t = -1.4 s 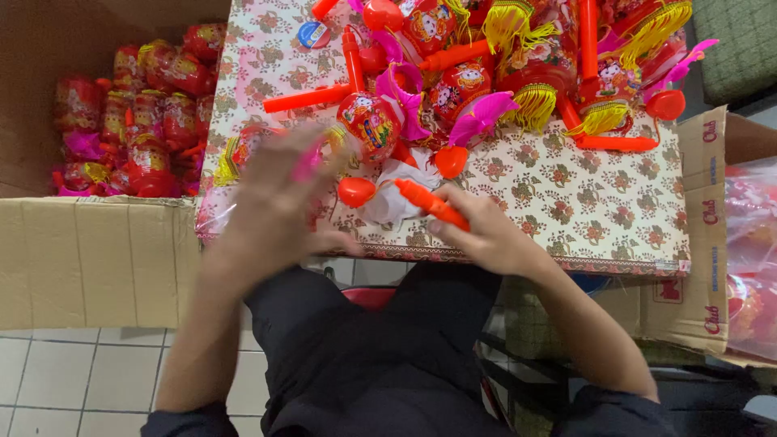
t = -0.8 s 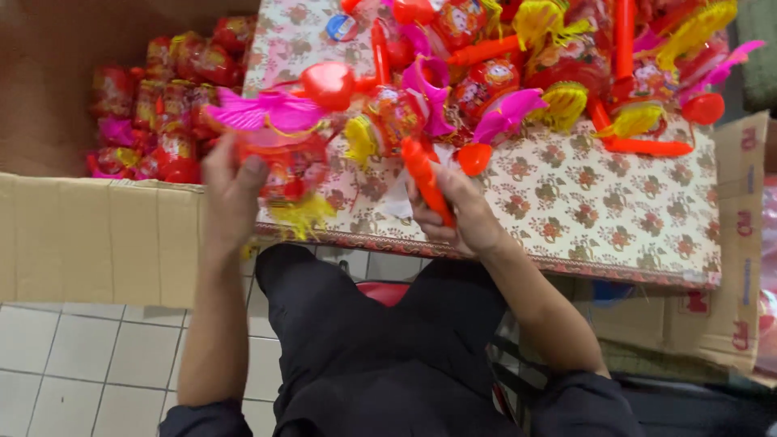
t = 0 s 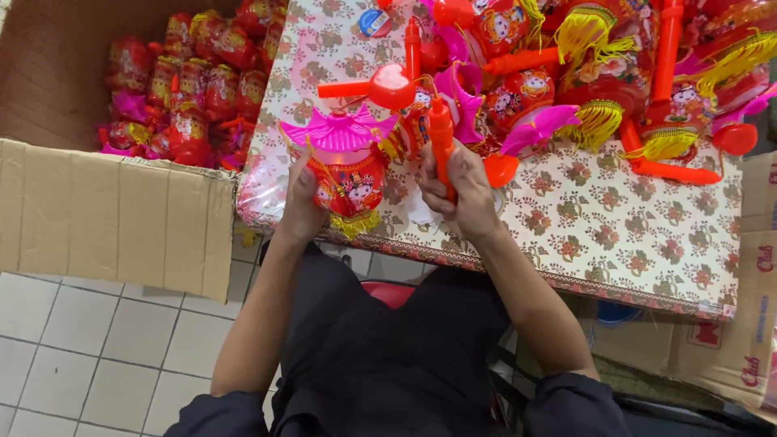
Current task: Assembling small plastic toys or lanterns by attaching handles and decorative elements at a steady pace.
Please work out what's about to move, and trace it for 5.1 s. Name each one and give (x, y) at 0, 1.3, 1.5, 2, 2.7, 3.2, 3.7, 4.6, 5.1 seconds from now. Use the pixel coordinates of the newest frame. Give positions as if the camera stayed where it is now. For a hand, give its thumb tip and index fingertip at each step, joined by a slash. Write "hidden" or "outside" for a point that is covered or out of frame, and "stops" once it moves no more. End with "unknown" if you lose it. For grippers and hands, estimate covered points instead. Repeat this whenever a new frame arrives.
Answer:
red toy lantern with pink roof: (346, 170) (353, 167) (354, 167) (353, 167) (345, 164) (328, 165) stops
red plastic lantern handle: (443, 148) (443, 151) (447, 152) (428, 158) (425, 153) (461, 182) (443, 208) (480, 222) (476, 210)
left hand: (303, 167)/(344, 153) (317, 172)/(330, 145) (317, 173)/(326, 145) (317, 176)/(334, 144) (323, 171)/(343, 136) (316, 196)/(318, 129) (431, 251)/(412, 166) (447, 192)/(453, 192) (456, 189)/(459, 184)
right hand: (458, 147)/(425, 166) (461, 146)/(428, 172) (463, 143)/(430, 175) (437, 158)/(411, 170) (431, 162)/(413, 161) (459, 186)/(456, 172) (454, 209)/(444, 204) (479, 208)/(465, 241) (479, 217)/(461, 183)

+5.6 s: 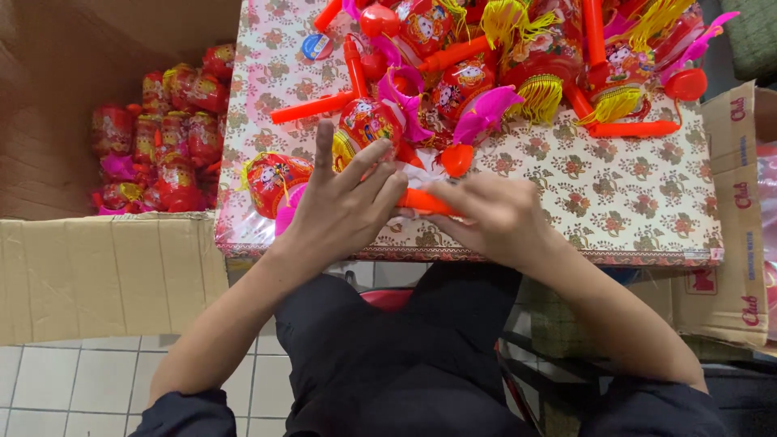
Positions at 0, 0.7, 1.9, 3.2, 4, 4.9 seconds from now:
red plastic lantern handle: (427, 202) (426, 204) (411, 199) (419, 188) (416, 184) (401, 175)
blue and white battery: hidden hidden hidden (408, 183) (441, 171) (451, 189)
left hand: (398, 183)/(395, 180) (397, 187)/(390, 188) (413, 216)/(402, 176) (412, 198)/(409, 176) stops
right hand: (425, 211)/(427, 186) (419, 214)/(422, 185) (420, 207)/(413, 185) (410, 204)/(420, 179) (434, 173)/(434, 152) (463, 180)/(468, 174)

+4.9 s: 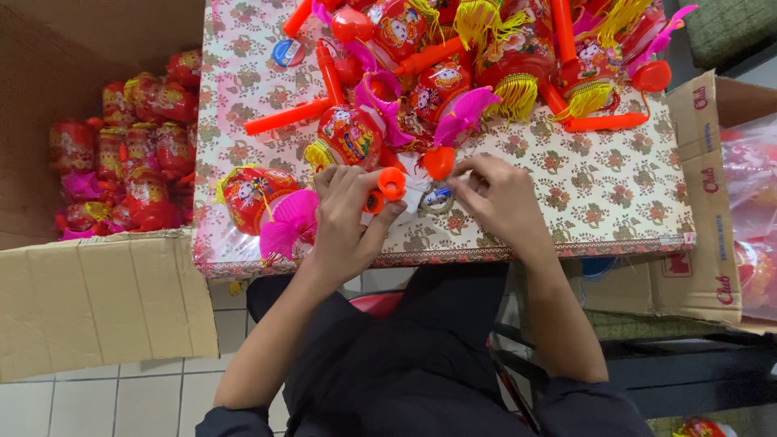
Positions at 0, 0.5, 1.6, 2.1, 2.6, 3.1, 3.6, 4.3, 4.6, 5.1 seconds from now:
red plastic lantern handle: (388, 186) (422, 194) (443, 197) (420, 199) (410, 192) (484, 191) (431, 197) (429, 210) stops
blue and white battery: (438, 194) hidden hidden hidden (420, 209) stops
blue and white battery: hidden hidden hidden (459, 195) (439, 192) (433, 202) stops
left hand: (404, 204)/(391, 183) (412, 201)/(403, 182) (425, 221)/(408, 208) (411, 223)/(398, 202) (408, 222)/(392, 200) (425, 225)/(416, 179) (404, 220)/(398, 189) (411, 218)/(409, 197) (401, 212)/(402, 194) (409, 215)/(408, 194)
right hand: (449, 184)/(453, 177) (430, 193)/(434, 179) (473, 169)/(469, 153) (468, 183)/(472, 180) (443, 193)/(450, 185) (455, 200)/(434, 182) (434, 207)/(432, 180) (443, 208)/(434, 208) (442, 220)/(426, 209) (419, 229)/(429, 186)

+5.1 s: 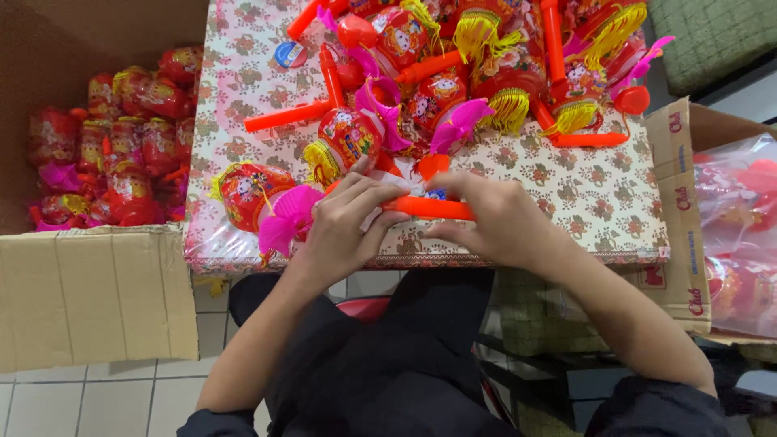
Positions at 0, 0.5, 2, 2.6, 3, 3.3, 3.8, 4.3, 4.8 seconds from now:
red toy lantern with pink roof: (263, 202) (263, 202) (263, 202) (263, 202) (257, 205) (251, 204) (305, 211) (300, 213) (300, 186)
red plastic lantern handle: (429, 208) (426, 212) (417, 216) (411, 199) (396, 202) (399, 186) (339, 155) hidden hidden
white tissue: (401, 182) (401, 182) (401, 182) (401, 182) (401, 182) (401, 182) (401, 182) (374, 191) (320, 209)
left hand: (410, 212)/(410, 192) (412, 215)/(412, 196) (408, 222)/(407, 199) (266, 214)/(292, 160) (249, 234)/(266, 169) (263, 226)/(251, 187) (247, 217)/(301, 181) (275, 222)/(303, 170) (284, 204)/(320, 175)
right hand: (418, 228)/(429, 186) (419, 226)/(416, 182) (419, 216)/(409, 215) (418, 210)/(415, 189) (402, 212)/(391, 188) (394, 186)/(388, 151) (332, 173)/(346, 147) (371, 199)/(372, 199) (339, 263)/(320, 235)

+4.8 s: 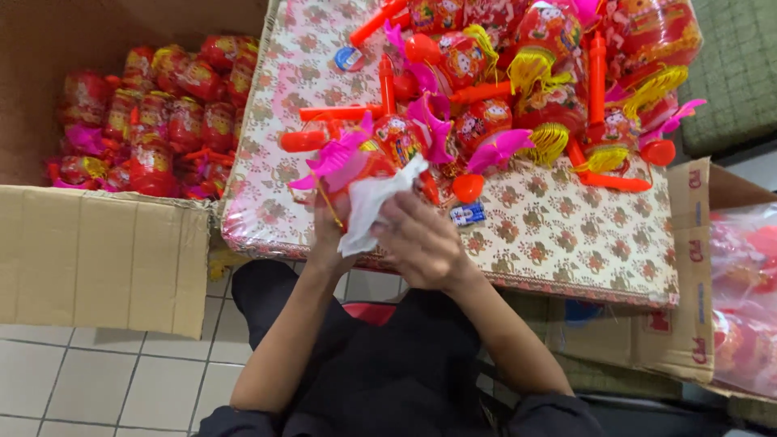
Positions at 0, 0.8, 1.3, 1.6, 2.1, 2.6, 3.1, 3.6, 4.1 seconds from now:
red toy lantern with pink roof: (354, 180) (388, 181) (401, 193) (402, 189) (389, 196) (401, 192) (381, 191) (371, 187) (392, 177)
red plastic lantern handle: hidden hidden (389, 122) (423, 121) (406, 126) (422, 128) (421, 136) (410, 139) (398, 112)
white tissue: (376, 204) (422, 208) (455, 196) (453, 204) (435, 220) (446, 229) (427, 213) (426, 221) (447, 204)
left hand: (341, 194)/(373, 173) (377, 193)/(371, 164) (405, 224)/(401, 202) (388, 195)/(410, 188) (367, 190)/(382, 175) (394, 214)/(389, 197) (385, 203)/(392, 176) (357, 180)/(372, 160) (364, 169)/(371, 163)
right hand: (386, 257)/(372, 228) (431, 226)/(444, 172) (451, 212)/(415, 182) (462, 225)/(443, 175) (433, 240)/(432, 189) (420, 234)/(426, 218) (416, 223)/(417, 194) (411, 236)/(398, 220) (451, 211)/(451, 187)

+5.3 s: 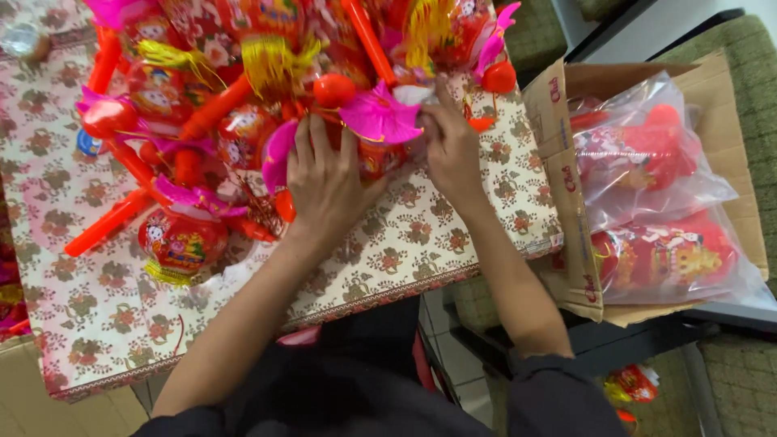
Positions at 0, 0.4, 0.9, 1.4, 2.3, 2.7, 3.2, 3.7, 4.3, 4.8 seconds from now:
red toy lantern with pink roof: (374, 131) (366, 110) (359, 123) stops
white tissue: (414, 95) (418, 120) (468, 105) (271, 192) (210, 226) (191, 270) (226, 262) (209, 273) (267, 237) hidden
red toy lantern with pink roof: (185, 235) (185, 235) (185, 235) (137, 275) (39, 333) (90, 319) (90, 338) (138, 324) (132, 321) (66, 300)
red plastic lantern handle: (109, 222) (109, 222) (109, 222) (109, 222) (130, 284) (139, 291) stops
red plastic lantern handle: hidden hidden hidden (183, 263) (208, 226) (188, 249) (210, 288) (210, 288) (187, 255) (183, 239)
left hand: (406, 167)/(340, 122) (384, 154)/(329, 100) (273, 197)/(229, 172) (150, 310)/(34, 257) (13, 418)/outside (82, 367)/(9, 330) (47, 404)/(30, 346) (166, 373)/(74, 329) (118, 398)/(72, 315) (88, 329)/outside
right hand: (421, 114)/(412, 109) (412, 122)/(393, 104) (469, 116)/(470, 99) (235, 225)/(237, 188) (179, 265)/(185, 231) (162, 275)/(183, 256) (210, 277)/(187, 261) (163, 316)/(154, 284) (195, 270)/(134, 233) (205, 270)/(162, 227)

